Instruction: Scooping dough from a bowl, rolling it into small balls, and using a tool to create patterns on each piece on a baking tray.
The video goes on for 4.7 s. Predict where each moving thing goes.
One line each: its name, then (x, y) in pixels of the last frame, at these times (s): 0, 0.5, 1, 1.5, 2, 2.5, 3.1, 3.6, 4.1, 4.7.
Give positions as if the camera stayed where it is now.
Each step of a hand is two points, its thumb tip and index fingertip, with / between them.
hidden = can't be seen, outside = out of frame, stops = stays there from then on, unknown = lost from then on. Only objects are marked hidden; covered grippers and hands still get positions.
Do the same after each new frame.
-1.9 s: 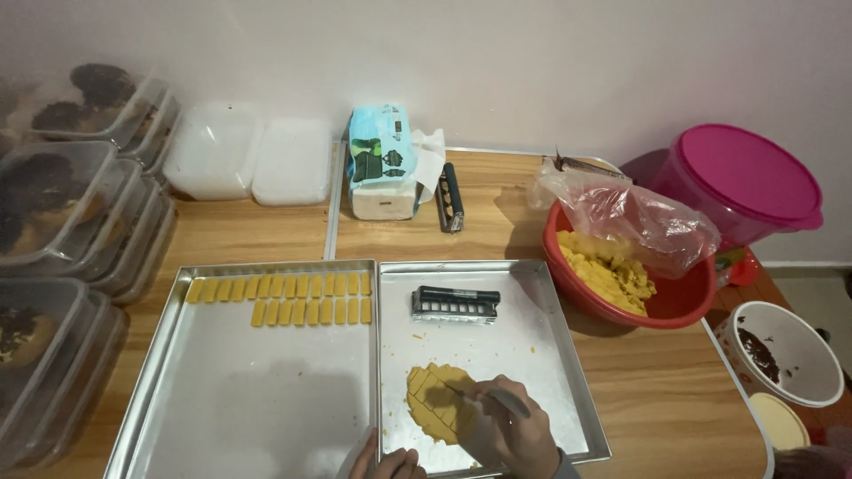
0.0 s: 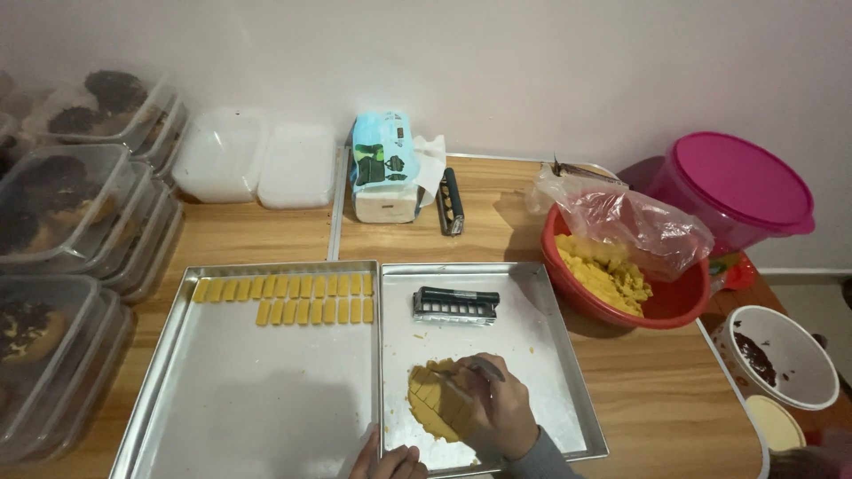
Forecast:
metal spoon: (469, 370) (466, 372) (459, 366) (463, 355) (453, 355) (449, 355) (448, 356) (441, 357) (446, 358) (446, 352)
left hand: (380, 446)/(399, 429) (413, 465)/(414, 450) (426, 465)/(418, 472) (422, 462)/(415, 477) stops
right hand: (466, 380)/(467, 362) (463, 381)/(463, 364) (450, 376)/(448, 362) (448, 365)/(447, 355) (440, 364)/(442, 361) (439, 363)/(437, 353) (439, 367)/(440, 363) (436, 367)/(430, 358) (436, 371)/(434, 363) (435, 359)/(435, 355)

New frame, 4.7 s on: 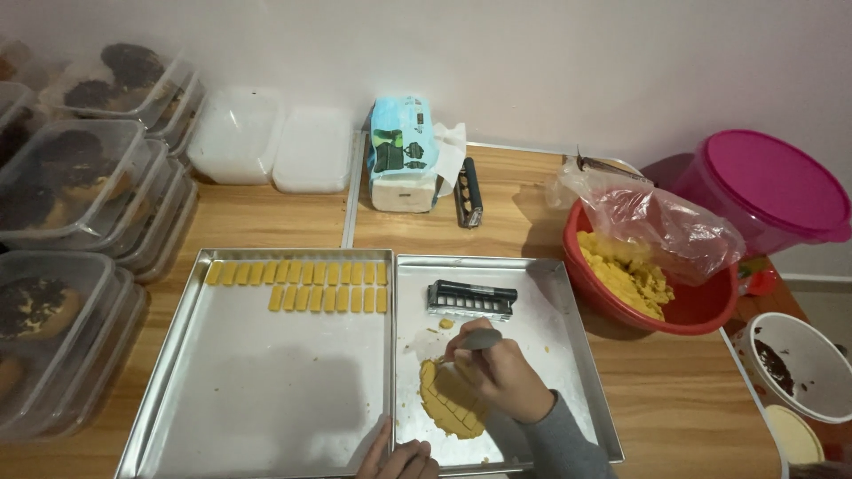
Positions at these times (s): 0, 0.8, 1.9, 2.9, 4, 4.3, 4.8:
metal spoon: (465, 347) (454, 356) (455, 367) (447, 374) (465, 387) (467, 394) (471, 402)
right hand: (453, 354)/(452, 350) (449, 367)/(443, 361) (446, 381)/(440, 370) (445, 379)/(439, 370) (464, 396)/(458, 385) (465, 403)/(457, 394) (470, 408)/(463, 398)

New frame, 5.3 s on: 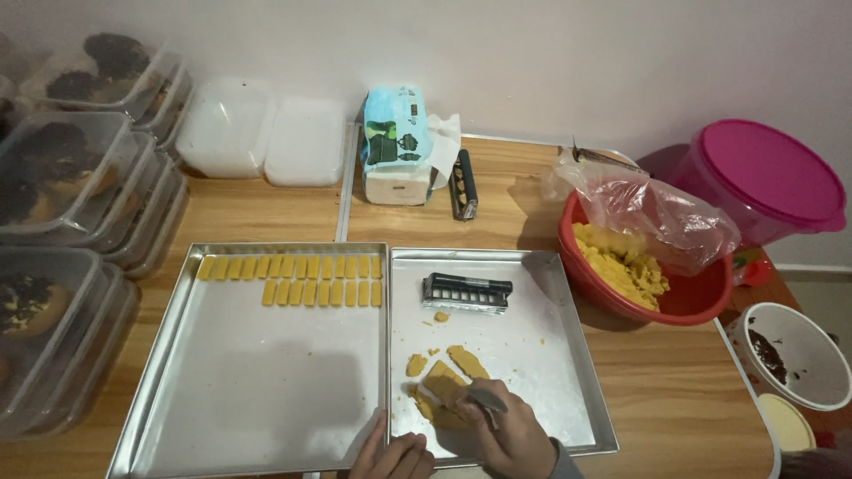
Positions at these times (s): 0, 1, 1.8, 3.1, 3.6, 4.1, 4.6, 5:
metal spoon: (471, 400) (489, 418) (502, 434) (515, 420) (517, 396) (521, 391) (527, 385) (536, 384)
right hand: (468, 407)/(459, 396) (485, 425)/(476, 410) (499, 435)/(486, 425) (516, 421)/(499, 416) (514, 400)/(498, 404) (519, 399)/(521, 381) (516, 390)/(521, 391) (527, 385)/(533, 386)

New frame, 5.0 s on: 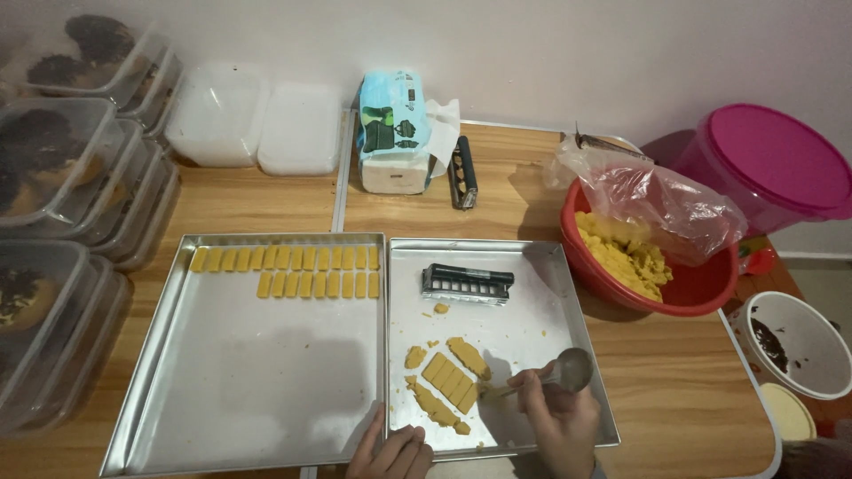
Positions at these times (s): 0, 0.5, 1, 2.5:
metal spoon: (538, 379) (547, 376) (542, 372) (564, 335)
left hand: (428, 433)/(421, 455) (429, 434)/(421, 456) (428, 436)/(420, 457) (386, 405)/(412, 431)
right hand: (528, 379)/(535, 381) (534, 373)/(543, 377) (536, 369)/(531, 380) (559, 332)/(557, 337)

